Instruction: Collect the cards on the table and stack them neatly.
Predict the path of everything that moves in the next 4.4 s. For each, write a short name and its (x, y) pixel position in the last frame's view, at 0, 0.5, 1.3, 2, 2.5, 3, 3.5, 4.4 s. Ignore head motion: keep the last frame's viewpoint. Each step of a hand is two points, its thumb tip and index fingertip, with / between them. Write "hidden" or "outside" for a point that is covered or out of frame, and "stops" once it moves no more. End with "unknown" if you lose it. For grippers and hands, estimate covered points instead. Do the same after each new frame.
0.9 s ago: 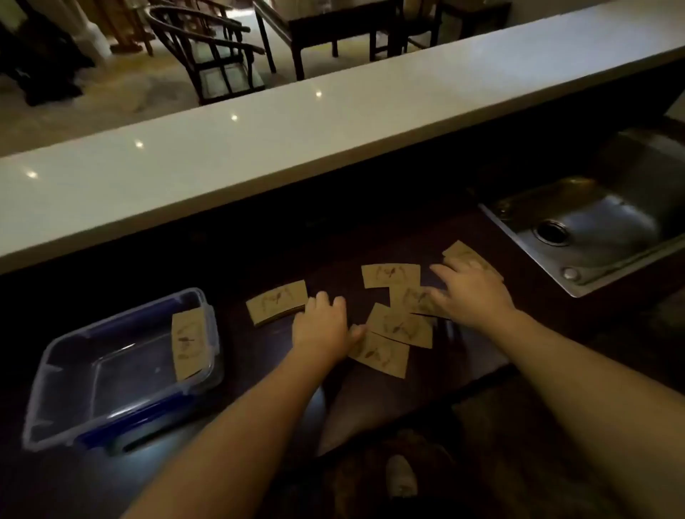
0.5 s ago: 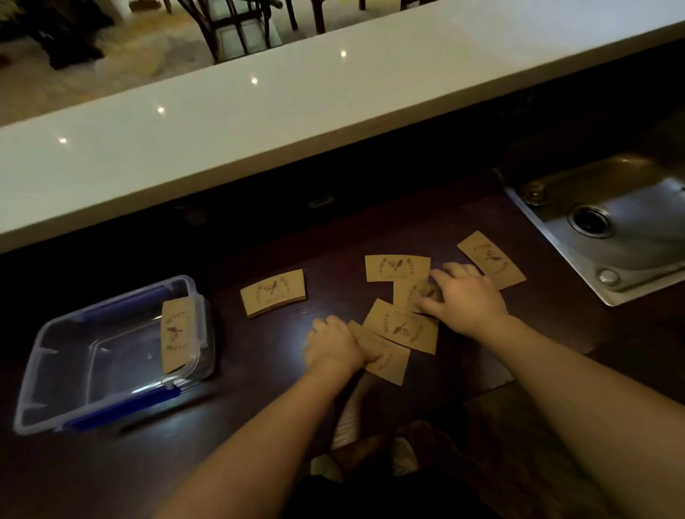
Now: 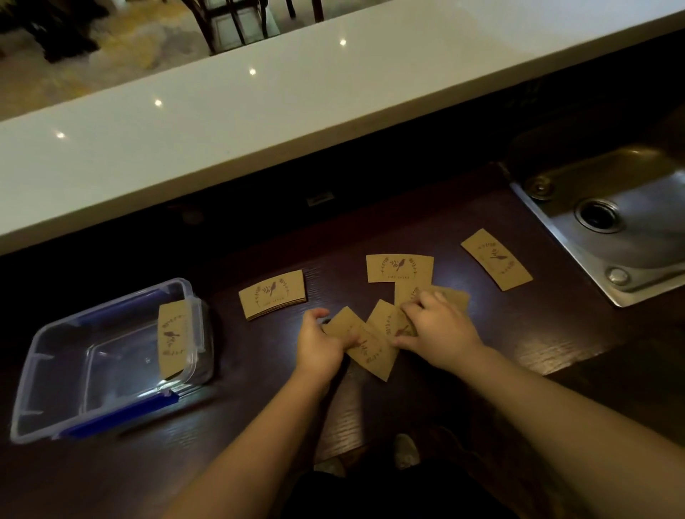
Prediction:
brown printed card: (361, 342) (341, 353) hidden hidden hidden hidden hidden hidden
brown printed card: (394, 324) (394, 317) (354, 350) hidden hidden hidden hidden hidden
brown printed card: (428, 295) (429, 299) (430, 304) (383, 345) (354, 345) (360, 335) hidden hidden
brown printed card: (399, 268) (399, 268) (399, 268) (399, 268) (398, 271) (391, 325) (367, 331) hidden
brown printed card: (497, 259) (497, 259) (497, 259) (497, 259) (497, 259) (497, 259) (489, 252) (359, 346)
left hand: (359, 335)/(333, 316) (329, 334)/(340, 327) (347, 341)/(351, 325) (387, 320)/(394, 315) (351, 327)/(358, 321) (354, 288)/(386, 303) (372, 312)/(375, 303) (367, 343)/(377, 321)
right hand: (389, 338)/(403, 308) (396, 303)/(399, 298) (441, 310)/(454, 280) (373, 312)/(364, 272) (413, 278)/(426, 257) (384, 281)/(366, 269) (487, 253)/(514, 254) (349, 322)/(338, 264)

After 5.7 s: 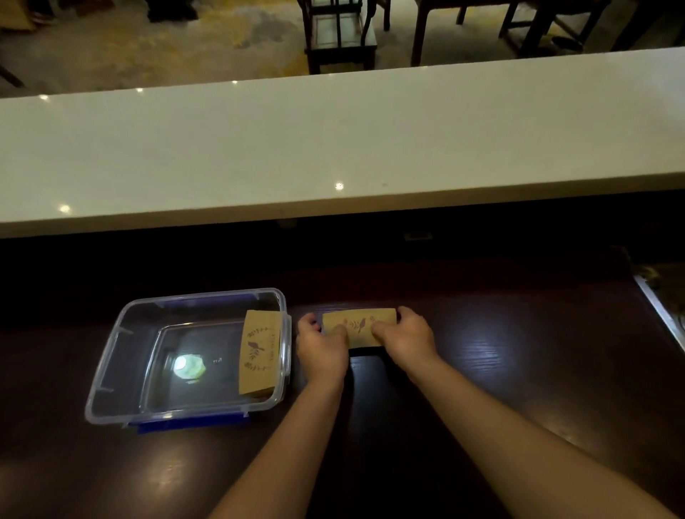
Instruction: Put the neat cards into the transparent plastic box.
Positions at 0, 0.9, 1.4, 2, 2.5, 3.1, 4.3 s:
stack of brown cards: (360, 326) (368, 336) (397, 348) (396, 341) (405, 319) (305, 371) (224, 355)
left hand: (343, 326)/(318, 314) (359, 343)/(339, 308) (384, 368)/(378, 328) (380, 356)/(375, 323) (396, 340)/(395, 322) (299, 375)/(304, 361) (224, 349)/(216, 345)
right hand: (371, 326)/(383, 321) (371, 352)/(387, 308) (410, 362)/(412, 319) (410, 353)/(409, 313) (419, 314)/(426, 287) (316, 352)/(324, 300) (278, 340)/(284, 314)

